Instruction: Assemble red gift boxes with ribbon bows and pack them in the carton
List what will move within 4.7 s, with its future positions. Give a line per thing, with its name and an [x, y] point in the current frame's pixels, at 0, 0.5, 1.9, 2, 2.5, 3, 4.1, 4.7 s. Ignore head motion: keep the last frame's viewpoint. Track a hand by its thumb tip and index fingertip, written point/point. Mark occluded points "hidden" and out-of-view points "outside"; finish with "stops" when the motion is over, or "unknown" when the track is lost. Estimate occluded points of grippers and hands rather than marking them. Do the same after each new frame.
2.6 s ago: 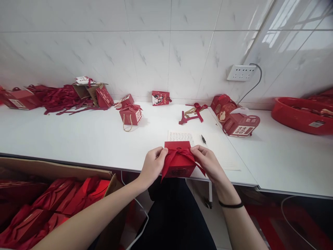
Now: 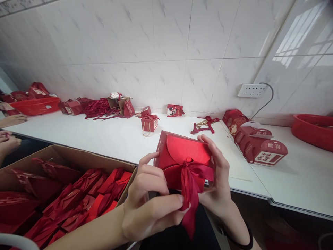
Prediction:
red gift box with ribbon bow: [184, 164] [176, 165] outside [44, 235] [48, 210] [63, 204] [67, 217] [72, 209]
left hand: [179, 197]/[181, 203] [168, 193]/[164, 199] unknown
right hand: [180, 185]/[211, 143] [174, 184]/[200, 144] unknown

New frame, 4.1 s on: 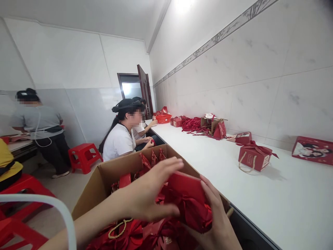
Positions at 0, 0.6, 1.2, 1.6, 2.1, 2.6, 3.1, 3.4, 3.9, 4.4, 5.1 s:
red gift box with ribbon bow: [188, 200] [193, 197] [203, 201] [195, 205] [170, 222] [170, 218] [168, 219] [167, 222] [169, 217] [182, 218] [245, 214]
left hand: [174, 205]/[182, 163] [175, 190]/[169, 180] [195, 229]/[198, 230] [187, 243]/[193, 246] outside outside outside outside outside/[156, 179] outside/[170, 177] outside/[224, 169]
right hand: [188, 211]/[203, 182] [189, 210]/[217, 180] [196, 216]/[230, 183] [192, 221]/[222, 183] [170, 243]/[191, 194] [169, 241]/[190, 191] [168, 240]/[190, 190] [169, 241]/[189, 192] [168, 240]/[188, 192] [181, 239]/[206, 195] [236, 238]/[284, 200]

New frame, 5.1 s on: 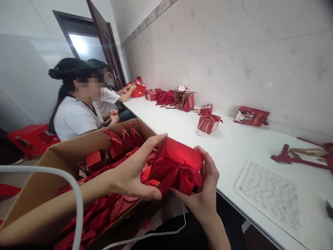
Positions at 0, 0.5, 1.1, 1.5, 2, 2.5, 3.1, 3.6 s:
red gift box with ribbon bow: [177, 167] [186, 169] [188, 168] [196, 158] [213, 146] [208, 156] [179, 177] [102, 201]
left hand: [164, 197]/[168, 136] [176, 186]/[175, 189] [176, 203]/[185, 204] [197, 182]/[197, 180] [216, 164]/[217, 163] [214, 186]/[222, 185] [173, 233]/[181, 248] [99, 246]/[92, 203]
right hand: [170, 183]/[204, 152] [177, 186]/[221, 158] [181, 187]/[224, 160] [190, 174]/[227, 149] [206, 162]/[235, 140] [202, 177]/[228, 139] [173, 204]/[214, 148] [112, 219]/[127, 160]

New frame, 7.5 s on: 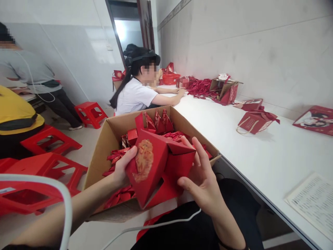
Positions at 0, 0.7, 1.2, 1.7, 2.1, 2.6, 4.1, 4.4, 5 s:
red gift box with ribbon bow: [159, 167] [249, 159] [263, 155] [267, 149] [270, 155] [274, 170] [276, 167] [279, 166] [278, 169]
left hand: [141, 150]/[150, 147] [253, 141]/[243, 140] [241, 135]/[249, 143] [258, 131]/[263, 138] [253, 169]/[291, 131] [269, 183]/[291, 152] [261, 152]/[247, 156] [262, 153]/[247, 156] [265, 149]/[259, 152]
right hand: [179, 177]/[193, 140] [267, 173]/[280, 158] [306, 188]/[326, 173] [317, 181]/[295, 151] [288, 198]/[311, 161] [331, 192]/[321, 182] [276, 175]/[279, 164] [280, 177]/[263, 170] [276, 184]/[325, 165]

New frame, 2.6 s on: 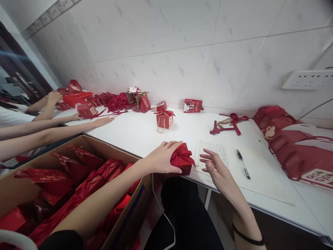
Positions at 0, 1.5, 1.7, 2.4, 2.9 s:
red gift box with ribbon bow: [181, 159] [181, 156] [181, 155] [182, 158] [189, 162]
left hand: [182, 173]/[182, 140] [170, 149]/[165, 158] [171, 150]/[165, 158] [171, 147]/[169, 151] [192, 190]/[197, 190]
right hand: [201, 158]/[200, 150] [180, 166]/[177, 157] [182, 167]/[174, 167] [185, 170]/[195, 140] [189, 181]/[215, 146]

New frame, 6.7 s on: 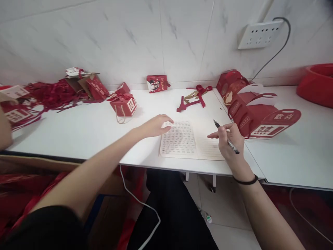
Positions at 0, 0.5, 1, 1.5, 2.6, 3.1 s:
black and clear pen: [226, 138] [220, 159] [206, 155] [205, 156] [211, 153] [201, 151]
left hand: [170, 127]/[173, 124] [188, 132]/[189, 125] [190, 132]/[192, 125] [191, 132]/[192, 126] [191, 132]/[192, 126] [164, 111]/[164, 103]
right hand: [218, 126]/[218, 130] [194, 141]/[195, 145] [185, 149]/[191, 160] [185, 150]/[189, 159] [193, 142]/[197, 153] [194, 141]/[190, 143]

